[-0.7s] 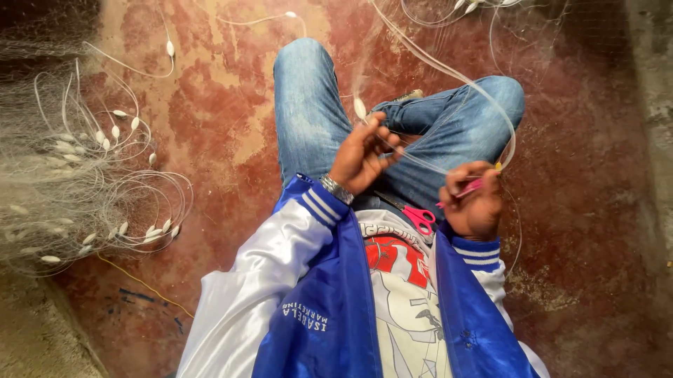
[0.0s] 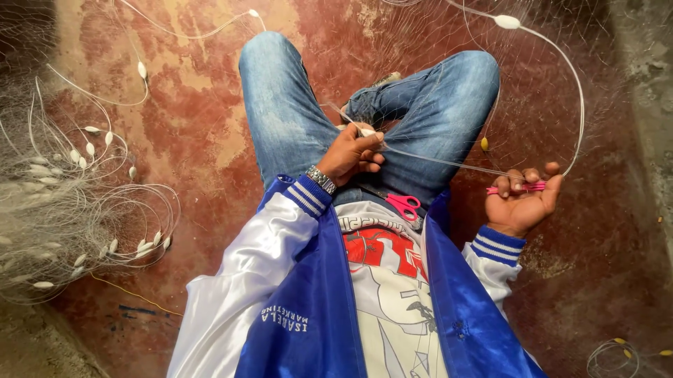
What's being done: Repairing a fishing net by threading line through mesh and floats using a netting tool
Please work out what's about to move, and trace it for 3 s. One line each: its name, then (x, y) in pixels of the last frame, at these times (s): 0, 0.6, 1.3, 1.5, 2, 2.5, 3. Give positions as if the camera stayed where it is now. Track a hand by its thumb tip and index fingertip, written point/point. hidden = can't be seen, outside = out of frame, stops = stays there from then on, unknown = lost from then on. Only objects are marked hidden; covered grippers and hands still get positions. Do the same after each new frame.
pink netting needle: (517, 188) (514, 182) (512, 183) (511, 184) (483, 174) (463, 155) (447, 138)
clear fishing net line: (452, 164) (440, 156) (426, 163) (427, 164) (353, 154) (335, 118) (325, 119)
white oval float: (367, 133) (333, 121) (317, 116) (310, 106) (186, 119) (158, 132) (167, 104)
white oval float: (507, 22) (535, 35) (530, 50) (537, 56) (516, 86) (485, 79) (480, 63)
left hand: (382, 135)/(372, 133) (333, 106)/(331, 106) (322, 100)/(325, 98) (316, 95)/(321, 95) (179, 106)/(184, 105) (150, 122)/(154, 116) (152, 114)/(166, 112)
right hand: (560, 176)/(552, 168) (525, 169)/(534, 160) (533, 166)/(535, 158) (529, 168)/(532, 161) (508, 151)/(503, 144) (473, 133)/(470, 130) (452, 120)/(453, 115)

